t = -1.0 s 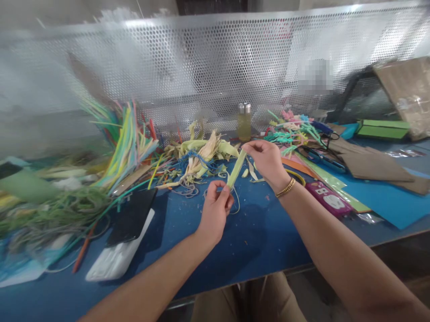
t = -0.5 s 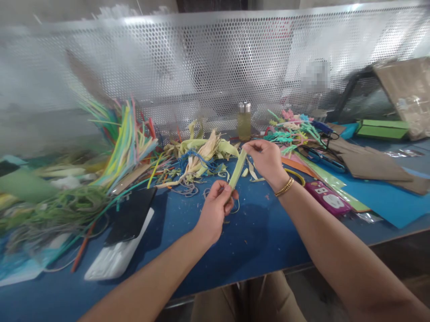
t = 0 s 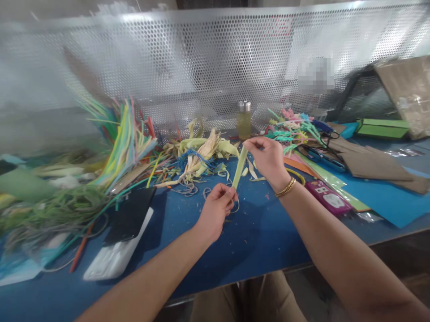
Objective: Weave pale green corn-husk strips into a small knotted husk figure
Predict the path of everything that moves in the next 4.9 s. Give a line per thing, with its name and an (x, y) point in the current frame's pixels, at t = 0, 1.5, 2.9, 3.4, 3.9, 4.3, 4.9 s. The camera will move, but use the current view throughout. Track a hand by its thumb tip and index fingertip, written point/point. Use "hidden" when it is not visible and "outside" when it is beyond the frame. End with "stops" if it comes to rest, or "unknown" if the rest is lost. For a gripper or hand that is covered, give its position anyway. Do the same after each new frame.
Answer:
pale green corn-husk strip bundle: (239, 170) (241, 182) (234, 194) (236, 191) (240, 186) (238, 184) (240, 177)
left hand: (237, 188)/(231, 197) (247, 196)/(244, 199) (234, 187)/(242, 181) (240, 188)/(231, 184) (242, 190)/(241, 188) (246, 193)/(243, 195) (243, 189)/(237, 188)
right hand: (247, 144)/(245, 147) (245, 147)/(242, 151) (230, 157)/(230, 164) (234, 153)/(234, 159) (239, 150)/(238, 156) (239, 152)/(238, 157) (249, 142)/(247, 148)

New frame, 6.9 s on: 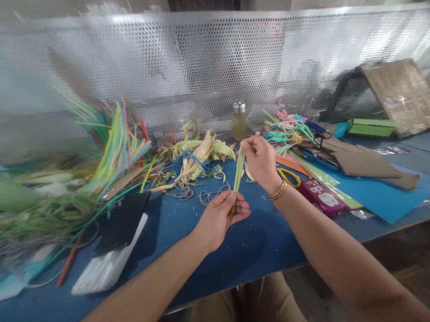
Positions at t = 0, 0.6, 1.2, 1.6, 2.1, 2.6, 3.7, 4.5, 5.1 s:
pale green corn-husk strip bundle: (238, 177) (241, 178) (241, 176) (239, 178) (230, 170) (186, 156) (217, 163) (216, 166) (154, 154)
left hand: (240, 193)/(243, 201) (242, 197)/(245, 195) (242, 197)/(244, 203) (238, 196)/(240, 200) (226, 192)/(229, 194) (194, 172)/(195, 173) (219, 184)/(222, 185) (217, 183)/(217, 185) (169, 165)/(169, 162)
right hand: (245, 143)/(243, 148) (248, 141)/(247, 146) (246, 143)/(245, 148) (246, 144)/(245, 149) (242, 140)/(241, 143) (242, 144)/(242, 144) (210, 173)/(217, 181) (209, 175)/(214, 183) (221, 191)/(221, 193)

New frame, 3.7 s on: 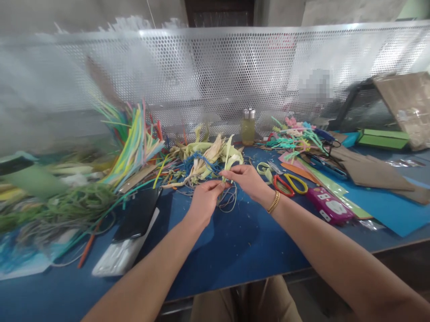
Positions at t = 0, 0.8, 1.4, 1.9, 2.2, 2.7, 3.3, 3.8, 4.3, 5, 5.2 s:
pale green corn-husk strip bundle: (228, 165) (227, 167) (172, 153) (164, 147) (157, 145) (176, 144) (152, 151) (195, 155) (202, 157) (208, 162) (208, 162)
thin grey string: (228, 199) (228, 199) (223, 200) (220, 202) (214, 188) (205, 182) (228, 148) (213, 171) (214, 160) (243, 145) (238, 154)
left hand: (229, 184)/(232, 186) (227, 183)/(227, 186) (183, 164)/(184, 161) (180, 161)/(181, 160) (179, 156)/(178, 156) (191, 164)/(191, 163) (169, 160)/(168, 159) (204, 170)/(206, 168) (207, 172)/(210, 172) (209, 177)/(210, 176) (209, 176)/(211, 178)
right hand: (222, 173)/(227, 181) (221, 175)/(224, 183) (229, 191)/(229, 193) (214, 192)/(215, 191) (204, 164)/(205, 167) (211, 143)/(209, 137) (289, 139)/(287, 139) (216, 162)/(214, 159) (236, 136)/(233, 139) (287, 112)/(284, 114) (286, 118)/(286, 121)

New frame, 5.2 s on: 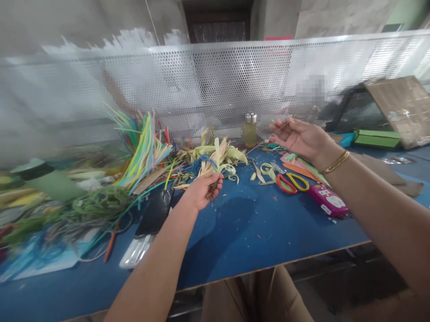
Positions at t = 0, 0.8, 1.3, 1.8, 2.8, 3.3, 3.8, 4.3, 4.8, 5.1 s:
pale green corn-husk strip bundle: (218, 163) (225, 165) (240, 192) (218, 176) (226, 173) (236, 189) (226, 166) (232, 185) (228, 171) (224, 173)
thin grey string: (249, 154) (239, 205) (228, 180) (238, 212) (221, 183) (232, 181) (224, 181) (252, 198) (243, 207) (242, 211)
left hand: (219, 176)/(221, 177) (219, 176)/(222, 179) (233, 196)/(233, 203) (217, 173)/(218, 178) (218, 174)/(220, 178) (229, 190)/(232, 192) (220, 169)/(221, 173) (232, 188)/(234, 191) (221, 173)/(221, 175) (219, 178)/(221, 182)
right hand: (287, 123)/(288, 125) (223, 182)/(222, 184) (224, 175)/(228, 175) (225, 188)/(226, 193) (225, 190)/(228, 193) (233, 174)/(231, 176) (227, 180)/(227, 185) (231, 177)/(230, 180) (226, 183)/(224, 184) (224, 180)/(223, 182)

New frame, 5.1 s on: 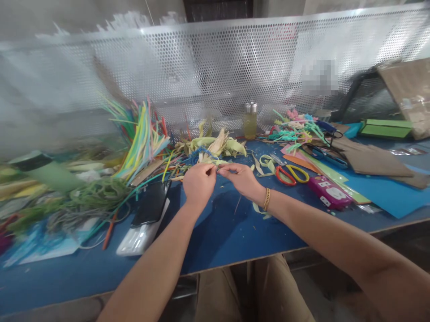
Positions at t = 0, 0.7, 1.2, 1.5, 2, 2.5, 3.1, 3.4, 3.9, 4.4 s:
pale green corn-husk strip bundle: (220, 165) (228, 166) (227, 168) (228, 169) (226, 173) (226, 175) (229, 177) (227, 173) (228, 181) (223, 187)
thin grey string: (238, 202) (245, 194) (246, 195) (247, 196) (246, 199) (247, 199) (246, 199) (247, 196) (227, 178) (228, 179)
left hand: (215, 169)/(217, 173) (221, 166)/(224, 175) (230, 177)/(227, 183) (226, 175)/(222, 182) (224, 169)/(220, 173) (225, 166)/(226, 172) (233, 183)/(230, 178) (237, 186)/(231, 185) (234, 183)/(230, 184) (233, 180)/(227, 180)
right hand: (220, 171)/(219, 173) (228, 166)/(228, 169) (227, 167)/(227, 170) (228, 168)/(227, 170) (225, 174)/(226, 176) (227, 174)/(228, 177) (233, 180)/(235, 183) (230, 177)/(234, 183) (227, 170)/(225, 178) (233, 177)/(230, 179)

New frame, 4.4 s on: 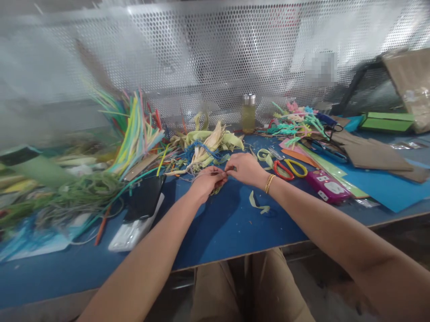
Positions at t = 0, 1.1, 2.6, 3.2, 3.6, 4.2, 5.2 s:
pale green corn-husk strip bundle: (219, 182) (222, 177) (227, 173) (222, 179) (219, 182) (223, 177) (225, 176)
thin grey string: (224, 174) (201, 181) (201, 178) (223, 169) stops
left hand: (230, 175)/(223, 175) (222, 171)/(224, 168) (222, 178)/(222, 180) (221, 167)/(217, 176) (221, 165)/(218, 176) (227, 170)/(223, 173) (229, 175)/(219, 169)
right hand: (229, 172)/(227, 173) (227, 173)/(223, 174) (232, 164)/(233, 166) (229, 169)/(230, 170) (230, 171)/(230, 173) stops

